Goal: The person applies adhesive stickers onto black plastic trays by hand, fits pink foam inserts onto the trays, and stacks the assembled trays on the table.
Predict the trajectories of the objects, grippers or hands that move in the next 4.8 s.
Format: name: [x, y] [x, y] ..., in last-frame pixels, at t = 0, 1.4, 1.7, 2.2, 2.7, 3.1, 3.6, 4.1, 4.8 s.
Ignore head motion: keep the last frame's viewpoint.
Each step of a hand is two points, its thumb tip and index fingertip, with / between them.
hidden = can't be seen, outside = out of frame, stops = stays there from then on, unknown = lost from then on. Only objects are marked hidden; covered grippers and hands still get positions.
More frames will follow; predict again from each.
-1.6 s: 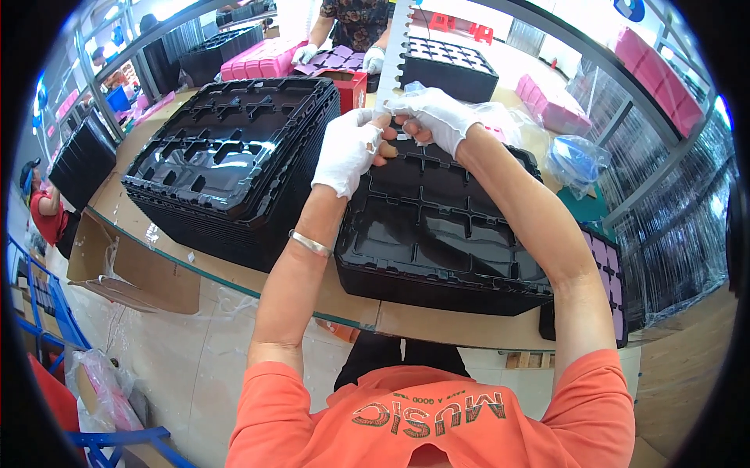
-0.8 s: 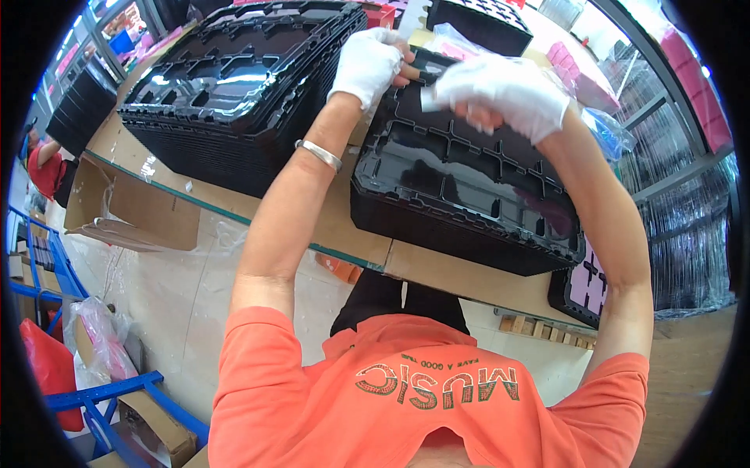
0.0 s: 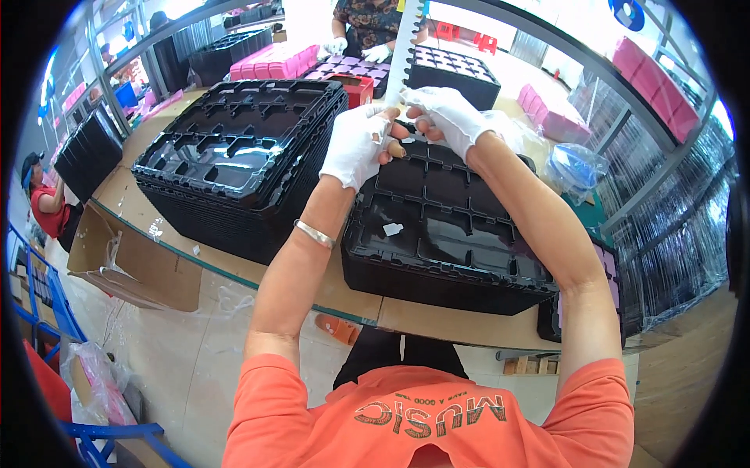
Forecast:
long white sticker strip: [403, 53] [393, 52] [398, 57] [410, 40] [409, 46] [386, 62] [388, 62] [394, 65] hidden
small white sticker tab: [404, 96] [410, 139] stops
small white sticker tab: hidden hidden hidden hidden [416, 88] [518, 136] [530, 252] stops
left hand: [396, 108]/[402, 116] [364, 103]/[363, 107] [384, 104]/[383, 106] [395, 101]/[397, 106] [380, 104]/[381, 101] [369, 111]/[370, 113] [365, 103]/[367, 99] [379, 99]/[379, 101] unknown
right hand: [404, 95]/[405, 103] [519, 164]/[521, 160] [499, 156]/[495, 145] [407, 76]/[410, 88] [408, 81]/[413, 93] [517, 131]/[511, 140] [532, 253]/[542, 250] [547, 268]/[532, 258] [548, 246]/[542, 235]

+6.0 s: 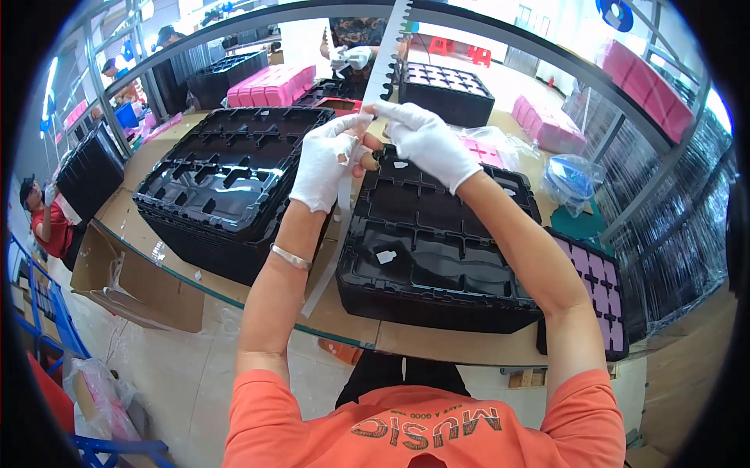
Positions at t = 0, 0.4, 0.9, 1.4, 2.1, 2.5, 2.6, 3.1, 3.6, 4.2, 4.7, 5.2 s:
long white sticker strip: [386, 58] [385, 72] [382, 131] [414, 146] stops
left hand: [360, 123]/[368, 124] [361, 130]/[369, 126] [344, 164]/[334, 143] [365, 254]/[369, 244] [372, 254]/[365, 251] [360, 253]/[355, 256] [354, 251]/[351, 255] [369, 254]/[359, 251] [356, 249]/[376, 251] [347, 258]/[358, 252] [353, 272]/[363, 263] [373, 253]/[370, 250]
right hand: [387, 133]/[369, 110] [423, 133]/[406, 113] [547, 284]/[531, 269] [555, 287]/[541, 273] [572, 296]/[561, 278] [576, 301]/[568, 281] [577, 302]/[569, 282] [574, 299]/[563, 279] [572, 298]/[559, 280] [568, 302]/[557, 282] [569, 302]/[559, 284] [569, 304]/[561, 287]

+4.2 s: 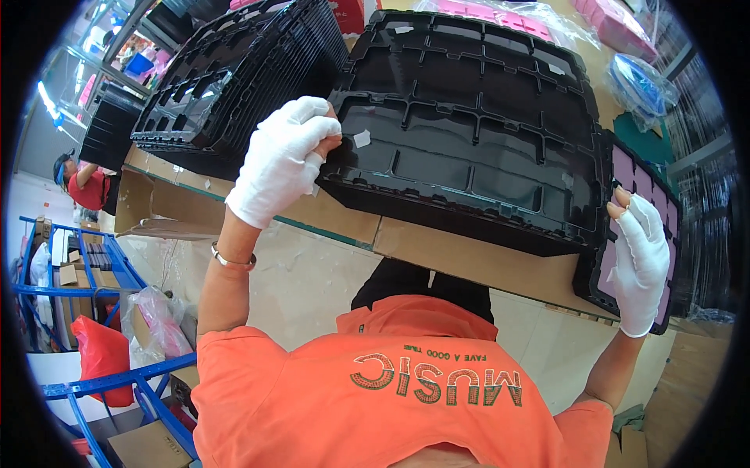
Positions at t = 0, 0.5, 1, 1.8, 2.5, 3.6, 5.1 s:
small white sticker tab: [362, 138] [362, 138] hidden hidden [334, 117] [365, 137] [363, 134]
left hand: [327, 140]/[337, 131] [335, 156]/[347, 145] [362, 132]/[361, 128] [366, 131]/[354, 127] [322, 120]/[323, 114] [336, 154]/[353, 147] [342, 135]/[348, 130]
right hand: [622, 242]/[613, 208] [623, 242]/[616, 213] [623, 246]/[617, 219] [615, 249]/[612, 220] [614, 246]/[612, 221] [619, 260]/[615, 235] [619, 257]/[619, 233]

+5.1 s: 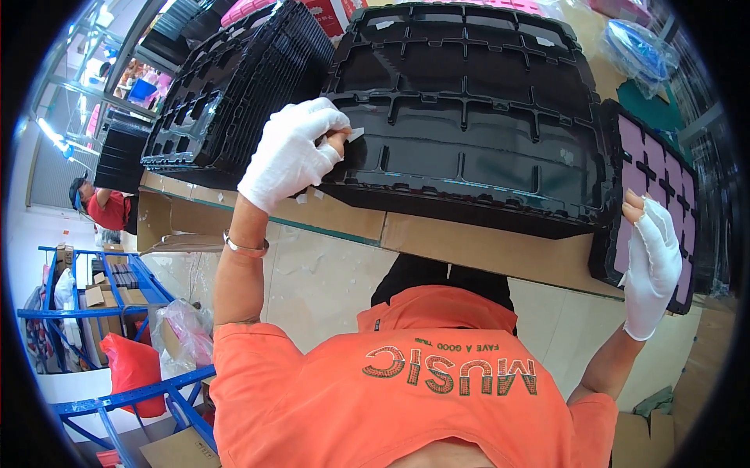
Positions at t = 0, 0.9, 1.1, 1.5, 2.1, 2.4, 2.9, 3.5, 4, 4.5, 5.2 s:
small white sticker tab: [355, 133] [359, 134] [357, 135] [356, 135] [360, 132] [356, 131] [352, 134] [357, 134] [360, 133] [323, 58] hidden
left hand: [335, 137]/[340, 131] [346, 142]/[349, 139] [343, 146]/[345, 143] [340, 139]/[344, 134] [342, 135]/[346, 133] [337, 131]/[339, 125] [320, 142]/[343, 129] [334, 155]/[360, 145] [346, 140]/[350, 136] [316, 58]/[320, 62] [372, 28]/[374, 20]
right hand: [633, 235]/[628, 208] [630, 233]/[627, 208] [631, 234]/[627, 209] [633, 236]/[630, 211] [631, 235]/[627, 211] [633, 241]/[631, 220] [633, 236]/[629, 215] [626, 227]/[620, 200] [634, 236]/[629, 211] [635, 235]/[632, 212] [639, 249]/[641, 227]

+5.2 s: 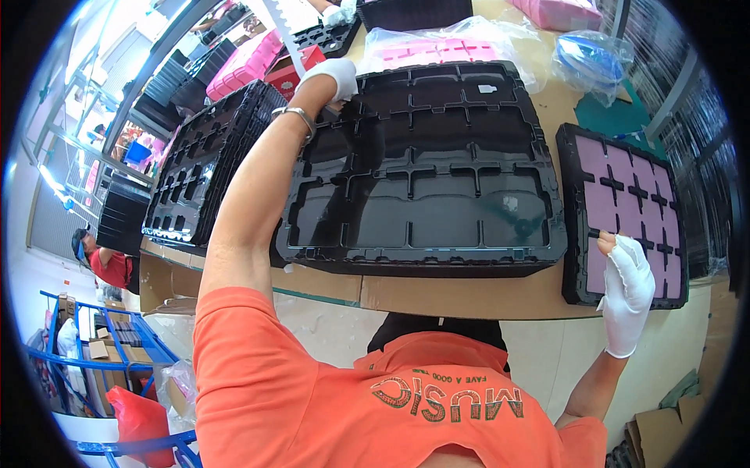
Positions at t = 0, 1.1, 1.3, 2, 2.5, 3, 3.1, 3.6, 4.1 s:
left hand: [337, 101]/[338, 91] [318, 65]/[322, 66] [436, 73]/[433, 78] [477, 85]/[478, 81] [482, 82]/[478, 78] [390, 56]/[382, 62] [326, 66]/[319, 65] [301, 130]/[302, 128] [388, 58]/[402, 57]
right hand: [608, 266]/[604, 247] [607, 263]/[603, 244] [605, 265]/[602, 244] [617, 280]/[616, 262] [622, 290]/[622, 274] [623, 294]/[623, 275] [622, 287]/[621, 270] [623, 194]/[613, 168] [516, 62]/[509, 53]

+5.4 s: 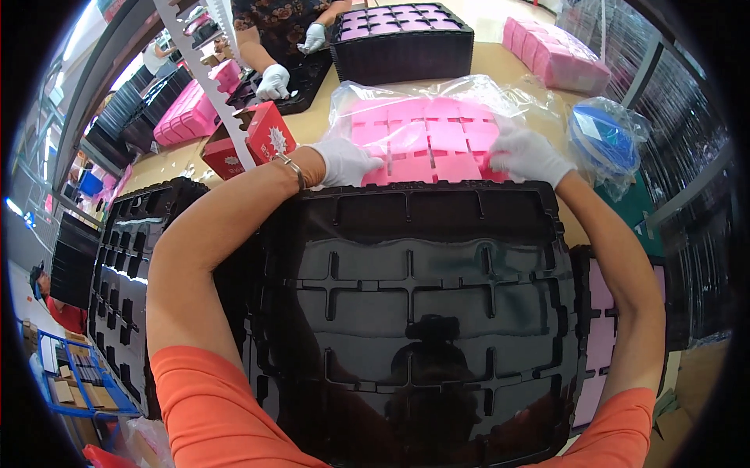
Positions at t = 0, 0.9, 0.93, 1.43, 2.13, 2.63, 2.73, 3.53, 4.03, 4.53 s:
pink foam insert sheet: [427, 143] [431, 145] [431, 144] [429, 124] [442, 141] [411, 392] [407, 411] [411, 423] [401, 422] [401, 422]
left hand: [358, 183]/[372, 165] [355, 143]/[367, 134] [353, 140]/[365, 132] [409, 142]/[400, 97] [323, 145]/[343, 129] [266, 365]/[273, 369] [266, 382]/[272, 391] [275, 413]/[286, 418] outside/[279, 441] [320, 467]/[280, 428]
right hand: [494, 160]/[489, 151] [494, 107]/[490, 107] [494, 107]/[490, 108] [472, 65]/[479, 74] [553, 126]/[540, 102] [591, 332]/[588, 338] [582, 361]/[579, 374] [558, 406]/[538, 415] [577, 427]/[559, 428] [547, 417]/[531, 420]

